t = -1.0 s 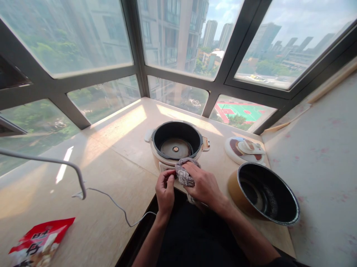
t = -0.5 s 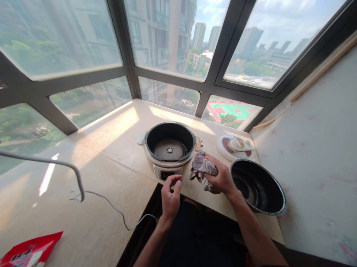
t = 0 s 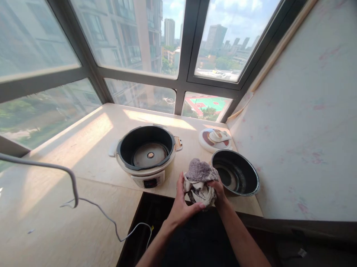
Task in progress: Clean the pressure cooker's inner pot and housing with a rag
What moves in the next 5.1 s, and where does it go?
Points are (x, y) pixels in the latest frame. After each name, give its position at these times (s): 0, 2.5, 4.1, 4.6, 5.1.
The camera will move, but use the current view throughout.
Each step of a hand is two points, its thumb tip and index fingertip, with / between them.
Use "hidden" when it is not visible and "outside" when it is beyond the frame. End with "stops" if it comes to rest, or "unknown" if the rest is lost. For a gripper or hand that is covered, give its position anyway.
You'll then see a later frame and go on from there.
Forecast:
grey and white rag: (200, 183) (272, 183) (247, 200) stops
black-lined inner pot: (234, 173) (232, 170) (240, 171) (206, 140) (150, 128)
left hand: (202, 204)/(184, 172) (224, 177)/(212, 163) (211, 173)/(206, 153) unknown
right hand: (205, 177)/(198, 166) (257, 185)/(260, 181) (281, 172)/(266, 157) (249, 131)/(235, 123) (180, 113)/(177, 105)

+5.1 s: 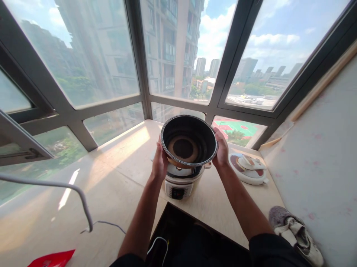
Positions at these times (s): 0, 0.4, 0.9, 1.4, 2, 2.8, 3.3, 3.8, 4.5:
black-lined inner pot: (188, 142) (181, 147) (182, 151) (181, 157) stops
white and maroon cooker lid: (248, 168) (248, 168) (248, 168) (248, 168) (248, 168) (248, 168) (245, 166) (242, 165) (221, 152)
right hand: (217, 133)/(213, 127) (202, 138)/(203, 130) (201, 144)/(203, 136) (198, 157)/(198, 142) (198, 162)/(198, 146) (230, 165)/(228, 160) (244, 158)/(249, 157) (243, 156)/(247, 155) (224, 137)/(226, 135)

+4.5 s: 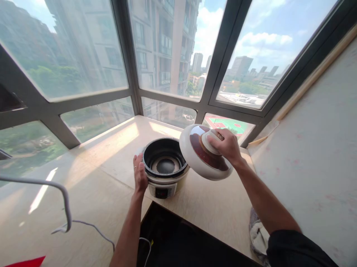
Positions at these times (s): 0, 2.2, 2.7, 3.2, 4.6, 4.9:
white and maroon cooker lid: (206, 151) (162, 158) (163, 157) stops
right hand: (209, 136)/(211, 134) (160, 146)/(165, 142) (159, 145)/(164, 142) (160, 148)/(163, 144) (196, 161)/(194, 155) (197, 170)/(194, 169)

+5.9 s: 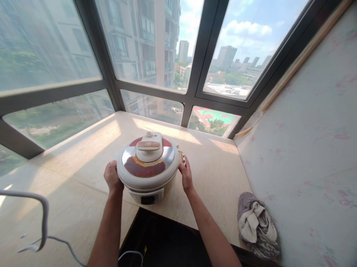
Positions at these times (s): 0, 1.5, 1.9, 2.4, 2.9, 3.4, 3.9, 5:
white and maroon cooker lid: (148, 159) (237, 175) (255, 178) stops
gold and white pressure cooker housing: (148, 191) (229, 207) (245, 210) (244, 208) (241, 205) stops
left hand: (115, 161)/(116, 168) (199, 167)/(199, 170) (215, 167)/(215, 171) (218, 168)/(218, 171) (190, 183)/(191, 183) (181, 198)/(183, 202) (181, 196)/(182, 199) (182, 194)/(184, 197)
right hand: (181, 162)/(182, 154) (270, 191)/(261, 184) (292, 196)/(279, 185) (297, 197)/(277, 185) (261, 238)/(251, 240) (198, 195)/(199, 208) (197, 196)/(198, 213) (197, 197)/(196, 212)

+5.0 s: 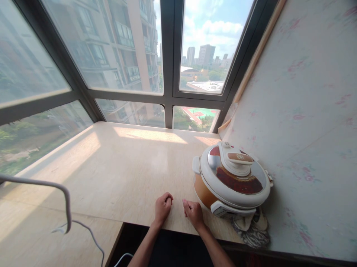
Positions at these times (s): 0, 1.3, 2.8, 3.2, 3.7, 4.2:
left hand: (169, 199)/(172, 202) (169, 199)/(171, 201) (169, 199)/(172, 202) (169, 199)/(172, 202) (172, 194)/(173, 195) (196, 165)/(195, 175)
right hand: (184, 199)/(185, 215) (183, 199)/(185, 215) (183, 199)/(185, 214) (184, 198)/(185, 214) (232, 220)/(228, 237) (270, 188)/(261, 181)

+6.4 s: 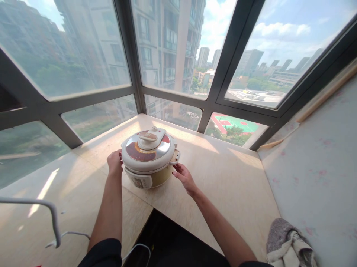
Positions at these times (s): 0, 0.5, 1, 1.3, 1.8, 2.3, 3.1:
white and maroon cooker lid: (148, 147) (148, 147) (148, 148) (142, 145) stops
gold and white pressure cooker housing: (149, 174) (150, 174) (151, 175) (145, 172) (144, 168) stops
right hand: (173, 172)/(173, 163) (196, 186)/(193, 181) (169, 171)/(172, 151) (162, 170)/(166, 148) (178, 182)/(176, 174) (242, 204)/(236, 206) (239, 207)/(235, 208)

